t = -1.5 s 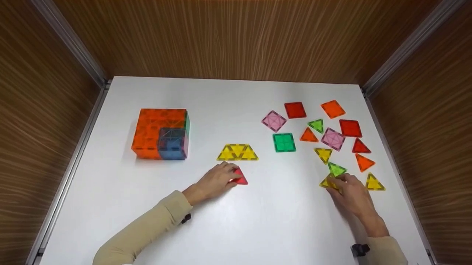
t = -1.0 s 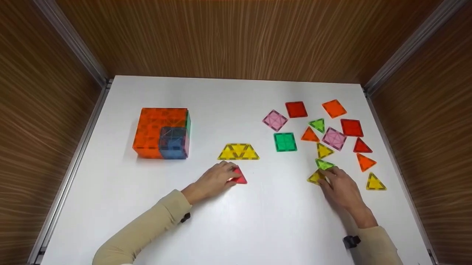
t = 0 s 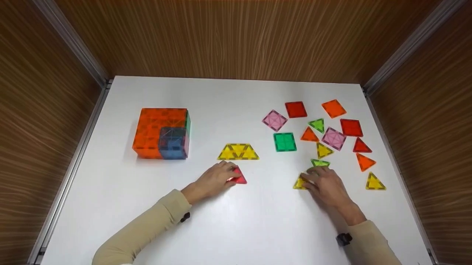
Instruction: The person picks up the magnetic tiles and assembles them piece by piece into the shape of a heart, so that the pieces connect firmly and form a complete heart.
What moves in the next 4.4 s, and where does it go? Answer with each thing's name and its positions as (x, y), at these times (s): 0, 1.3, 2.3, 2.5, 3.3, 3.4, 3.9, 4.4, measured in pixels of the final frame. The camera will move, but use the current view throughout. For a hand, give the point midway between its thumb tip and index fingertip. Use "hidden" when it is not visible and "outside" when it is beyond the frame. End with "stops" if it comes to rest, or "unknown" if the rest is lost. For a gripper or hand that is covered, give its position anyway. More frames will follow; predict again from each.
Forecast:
yellow triangle tile: (301, 183) (240, 175) stops
light green triangle tile: (319, 164) (319, 164) (317, 168) (315, 170) (267, 182) (261, 182) (251, 179) (252, 179)
right hand: (305, 178) (251, 174) (322, 171) (318, 174) (270, 182) (265, 182) (257, 179) (255, 176)

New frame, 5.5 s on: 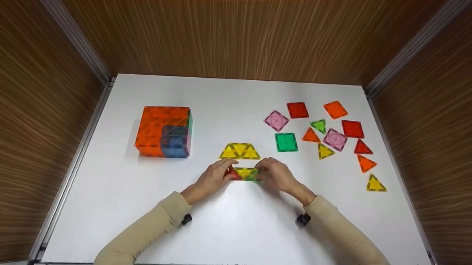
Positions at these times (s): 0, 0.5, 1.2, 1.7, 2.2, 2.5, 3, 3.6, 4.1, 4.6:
left hand: (241, 168) (240, 174) (239, 174) (237, 169) (234, 156) (234, 152) (238, 150) stops
right hand: (259, 172) (260, 176) (259, 176) (261, 172) (260, 159) (257, 154) (252, 150) (254, 149) (258, 148) (262, 149)

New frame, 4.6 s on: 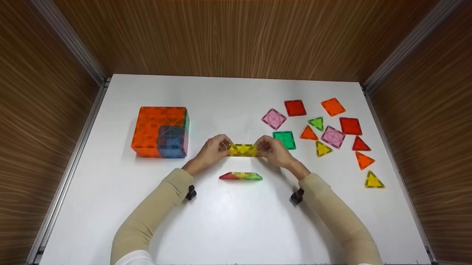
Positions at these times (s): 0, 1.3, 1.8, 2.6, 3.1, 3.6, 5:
green square tile: (284, 140) (283, 141) (282, 146) (269, 163) (262, 165) stops
left hand: (235, 147) (234, 152) (234, 152) (236, 153) (235, 153) (235, 153) (232, 175)
right hand: (260, 148) (281, 140) (284, 146) (272, 162) (265, 164) stops

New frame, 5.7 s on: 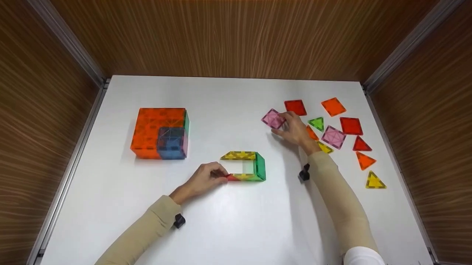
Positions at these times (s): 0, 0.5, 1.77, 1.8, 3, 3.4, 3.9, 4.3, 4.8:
pink square tile: (274, 119) (274, 119) (255, 150) (254, 152) (248, 163) stops
left hand: (232, 176) (232, 177) (232, 177) (232, 177) (236, 177) (238, 176) (232, 158) (233, 155) (235, 155)
right hand: (278, 122) (277, 121) (260, 154) (258, 155) (253, 167) (256, 165) (278, 129) (295, 111) (297, 110)

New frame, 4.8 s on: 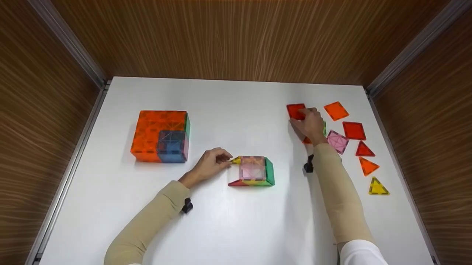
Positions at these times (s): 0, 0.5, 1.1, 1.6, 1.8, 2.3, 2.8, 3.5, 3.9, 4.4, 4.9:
red square tile: (297, 112) (294, 113) (279, 125) (266, 131) (259, 137) (251, 152) (248, 158) (246, 159) (243, 162) (232, 167) (233, 170)
left hand: (236, 160) (237, 160) (237, 160) (233, 153) (237, 148) (250, 152) (250, 158) (250, 159) (251, 160) (241, 166) (241, 170)
right hand: (299, 114) (294, 117) (283, 128) (272, 138) (266, 144) (260, 158) (258, 162) (258, 157) (255, 160) (264, 166) (267, 169)

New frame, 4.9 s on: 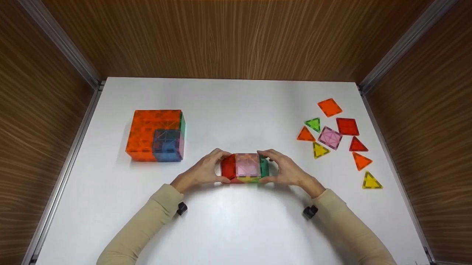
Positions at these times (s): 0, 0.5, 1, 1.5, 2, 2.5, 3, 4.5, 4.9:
red triangle tile: (235, 180) (233, 180) (233, 181) (233, 180) (232, 181) (232, 181) (232, 181) (230, 181) (223, 182)
yellow triangle tile: (247, 180) (245, 179) (245, 180) (245, 180) (244, 180) (244, 180) (244, 180) (242, 179) (235, 181)
light green triangle tile: (257, 180) (255, 180) (255, 181) (254, 181) (254, 181) (254, 181) (254, 181) (251, 180) (245, 181)
yellow trapezoid of three triangle tiles: (246, 157) (244, 156) (244, 158) (243, 158) (244, 158) (244, 158) (244, 158) (241, 157) (234, 158)
green square tile: (264, 167) (262, 167) (262, 168) (262, 167) (262, 167) (262, 167) (262, 168) (259, 167) (252, 168)
pink square tile: (247, 165) (245, 165) (245, 166) (245, 165) (245, 165) (245, 165) (245, 165) (242, 165) (235, 166)
red square tile: (228, 167) (226, 167) (226, 168) (226, 168) (226, 168) (226, 168) (226, 168) (223, 168) (216, 169)
orange and blue magnetic tile box: (156, 136) (156, 136) (156, 136) (156, 136) (156, 136) (156, 135) (162, 133) (185, 123) (184, 123)
left hand: (236, 167) (234, 167) (234, 168) (234, 168) (204, 151) (158, 143) (162, 142) (189, 134) (207, 150)
right hand: (262, 165) (260, 164) (260, 166) (260, 165) (261, 165) (260, 165) (260, 165) (257, 165) (251, 166)

